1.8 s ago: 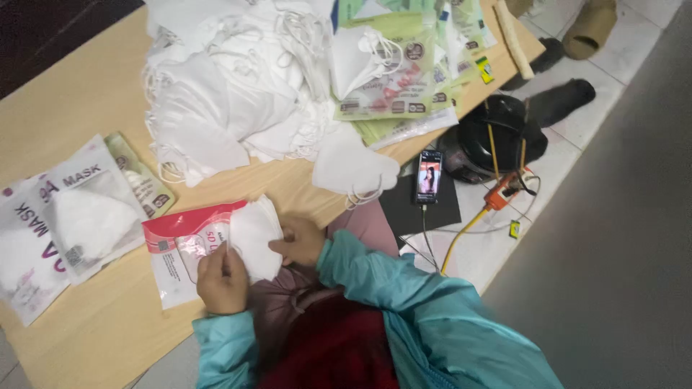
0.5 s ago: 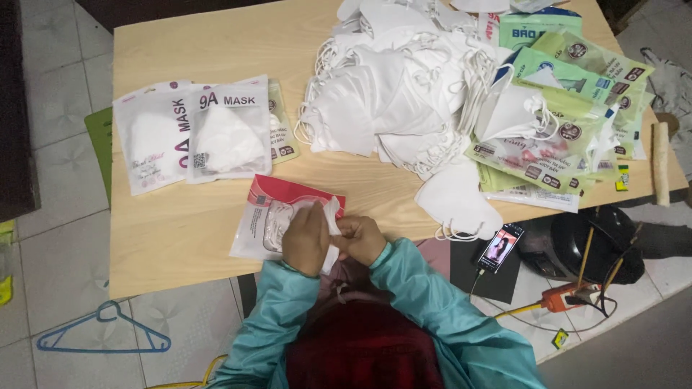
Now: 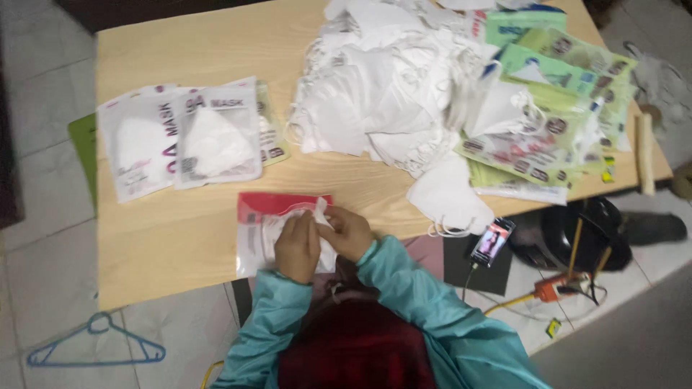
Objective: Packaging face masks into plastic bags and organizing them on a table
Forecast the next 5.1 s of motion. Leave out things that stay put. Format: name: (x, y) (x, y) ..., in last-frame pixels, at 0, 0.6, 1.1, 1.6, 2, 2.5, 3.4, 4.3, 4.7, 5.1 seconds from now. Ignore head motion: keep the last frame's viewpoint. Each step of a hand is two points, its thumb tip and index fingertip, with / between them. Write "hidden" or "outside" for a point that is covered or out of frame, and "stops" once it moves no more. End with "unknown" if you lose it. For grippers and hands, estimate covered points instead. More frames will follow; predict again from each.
red and white plastic mask bag: (279, 232) (277, 240) (306, 199) (311, 181) (307, 189) (284, 249) (166, 144) stops
small stack of white masks: (306, 236) (313, 249) hidden hidden hidden hidden hidden hidden hidden hidden
white folded face mask: (448, 199) (448, 199) (448, 199) (448, 199) (448, 199) (448, 199) (448, 199) (445, 194) (431, 198) (364, 208)
left hand: (314, 220)/(312, 212) (307, 214)/(306, 218) (327, 238)/(318, 222) (301, 223)/(299, 219) (318, 233)/(315, 234) (264, 254)/(262, 239) (153, 173)/(162, 167) (347, 219)/(347, 208) (351, 219)/(351, 210) (340, 217)/(335, 200)
right hand: (316, 227)/(321, 210) (314, 227)/(311, 214) (327, 214)/(325, 200) (311, 224)/(310, 215) (312, 218)/(310, 217) (326, 270)/(319, 262) (321, 240)/(317, 233) (443, 222)/(466, 200) (430, 219)/(432, 214) (366, 237)/(368, 229)

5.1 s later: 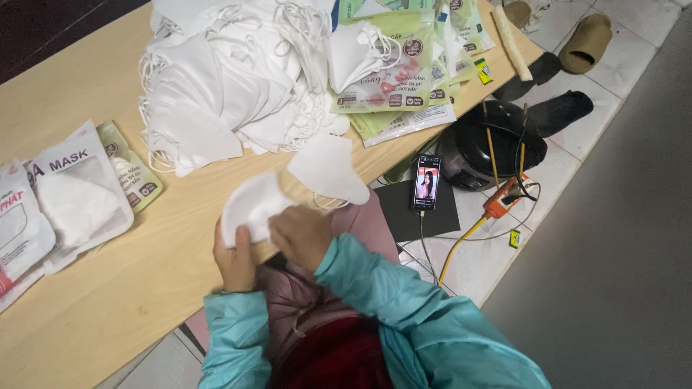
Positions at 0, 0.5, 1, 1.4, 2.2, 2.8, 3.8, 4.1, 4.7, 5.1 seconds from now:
white folded face mask: (256, 205) (255, 217) (269, 223) hidden hidden hidden hidden hidden hidden hidden
white folded face mask: (328, 170) (317, 162) (286, 179) (255, 217) (258, 225) (261, 228) (259, 234) (261, 235) stops
bunch of white masks: hidden hidden hidden hidden hidden (269, 124) (261, 124) (245, 90) (263, 75) (300, 138)
left hand: (236, 225)/(230, 210) (240, 219)/(174, 213) (228, 216)/(235, 210) (224, 219)/(226, 212) (223, 223)/(218, 211) (227, 225)/(225, 212) (230, 226)/(229, 214) (230, 228)/(231, 215) stops
right hand: (268, 233)/(269, 225) (333, 200)/(324, 178) (313, 215)/(305, 199) (275, 258)/(271, 237) (276, 205)/(276, 176) (276, 199)/(274, 183) (254, 112)/(293, 83) (243, 102)/(271, 81) (272, 44)/(287, 27) (294, 123)/(286, 87)

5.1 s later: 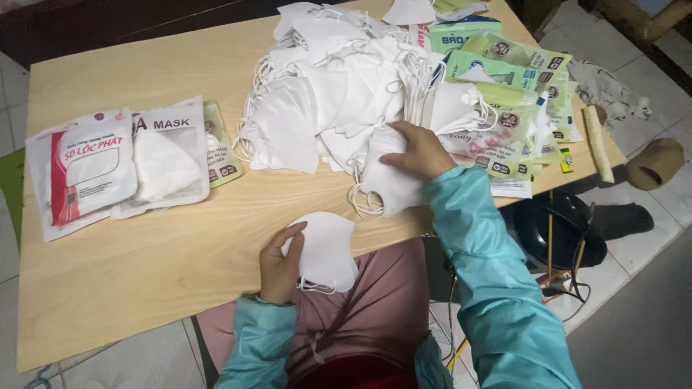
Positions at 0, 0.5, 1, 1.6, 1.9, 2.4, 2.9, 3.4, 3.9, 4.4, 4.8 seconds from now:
white folded face mask: (324, 251) (324, 252) (325, 252) (324, 252) (326, 251) (289, 199) (291, 188) stops
bunch of white masks: (391, 173) (381, 179) (387, 174) (411, 173) (451, 160) stops
white folded face mask: hidden hidden hidden (379, 192) (380, 190) (341, 240) (332, 248) (320, 218) (327, 219) (324, 220) hidden
white folded face mask: hidden hidden hidden hidden hidden hidden hidden hidden (385, 186) (388, 187) (334, 232)
left hand: (299, 236)/(302, 225) (300, 237)/(303, 226) (300, 238)/(303, 226) (298, 239)/(299, 227) (301, 238)/(303, 226) (273, 186)/(275, 176) (323, 238)/(320, 220) (298, 217)/(295, 211) (301, 226)/(300, 210) (296, 220)/(299, 208) (277, 212)/(301, 210)
right hand: (385, 158)/(387, 124) (385, 185)/(387, 162) (384, 199)/(410, 164) (392, 194)/(419, 170) (392, 197)/(400, 183) (357, 226)/(357, 216) (340, 233)/(340, 221) (389, 200)/(410, 180) (389, 200)/(411, 180) (400, 198)/(407, 194) (346, 223)/(350, 215)

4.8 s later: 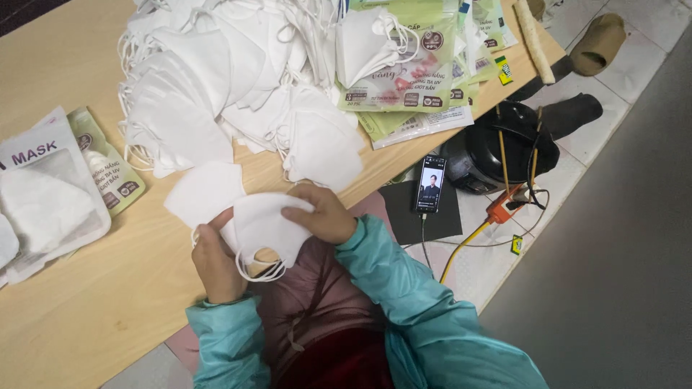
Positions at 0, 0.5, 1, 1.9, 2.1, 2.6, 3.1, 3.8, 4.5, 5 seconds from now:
white folded face mask: (270, 224) (263, 225) (274, 223) (271, 223) (251, 225) hidden hidden hidden hidden hidden
white folded face mask: hidden hidden (319, 150) (315, 163) (297, 202) (273, 224) (272, 225) (252, 229) hidden hidden
white folded face mask: hidden hidden hidden hidden hidden hidden (316, 153) (299, 193) (277, 227) (279, 226)
left hand: (193, 225)/(227, 209) (240, 220)/(225, 201) (242, 224)/(237, 211) (237, 225)/(236, 214) (214, 221)/(233, 211) (236, 223)/(234, 217) (231, 223)/(217, 208) (225, 219)/(235, 208) (242, 223)/(225, 205) (245, 227)/(243, 216)
right hand: (280, 210)/(283, 199) (275, 213)/(274, 203) (323, 172)/(337, 143) (334, 166)/(342, 158) (309, 189)/(313, 179) (295, 195)/(296, 182) (331, 169)/(346, 141) (331, 166)/(329, 160) (330, 164)/(342, 146) (334, 163)/(355, 127)

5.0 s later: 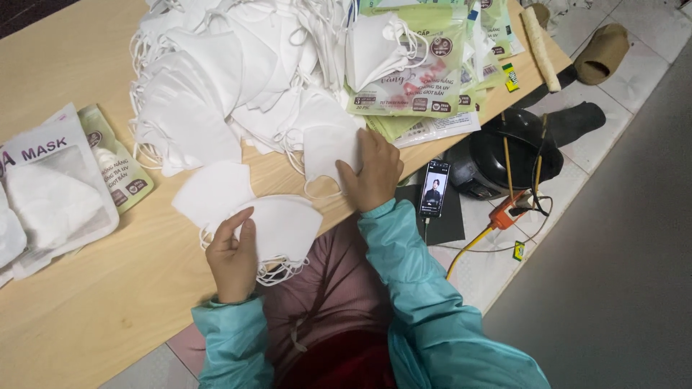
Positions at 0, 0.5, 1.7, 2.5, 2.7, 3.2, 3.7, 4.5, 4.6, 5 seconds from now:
white folded face mask: (329, 151) (327, 161) (280, 224) hidden hidden hidden hidden hidden hidden hidden
white folded face mask: hidden hidden (328, 136) (286, 219) (282, 227) stops
left hand: (250, 227)/(249, 216) (249, 228)/(248, 217) (248, 223)/(229, 204) (231, 223)/(243, 215) (227, 217)/(246, 208) (230, 214)/(245, 206) (232, 219)/(244, 213) (253, 219)/(250, 210) stops
right hand: (340, 165)/(362, 130) (350, 156)/(355, 153) (334, 158)/(354, 125) (313, 194)/(311, 185) (307, 203)/(303, 194) (318, 198)/(314, 179) (298, 206)/(294, 192) (327, 141)/(347, 110) (329, 141)/(346, 112) (331, 133)/(335, 125)

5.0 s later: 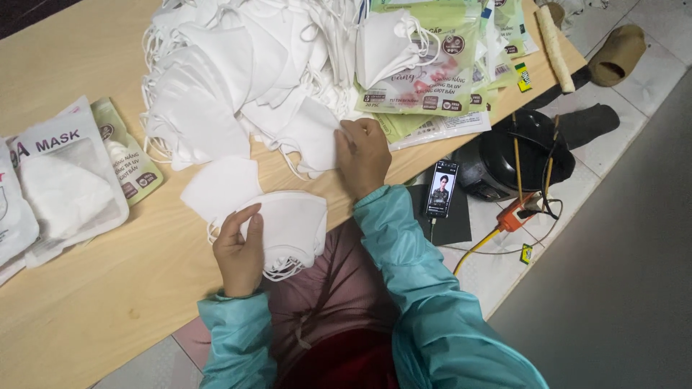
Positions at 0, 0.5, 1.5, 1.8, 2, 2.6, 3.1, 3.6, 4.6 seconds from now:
white folded face mask: (313, 138) (310, 140) (306, 142) (305, 144) (314, 150) (295, 231) (294, 233) (294, 232) hidden
white folded face mask: hidden hidden hidden hidden hidden (315, 135) (313, 144) (307, 153) (291, 218)
left hand: (257, 217)/(256, 207) (257, 216)/(257, 207) (260, 217)/(258, 207) (260, 217)/(257, 207) (258, 217)/(257, 206) (262, 220)/(257, 209) (263, 218)/(259, 208) (261, 216)/(257, 206) (223, 218)/(255, 204)
right hand: (339, 132)/(342, 124) (331, 139)/(338, 122) (327, 134)/(330, 125) (330, 129)/(326, 128) (343, 135)/(341, 125) (310, 169)/(312, 153) (332, 160)/(344, 130) (337, 149)/(341, 146) (318, 181)/(315, 171)

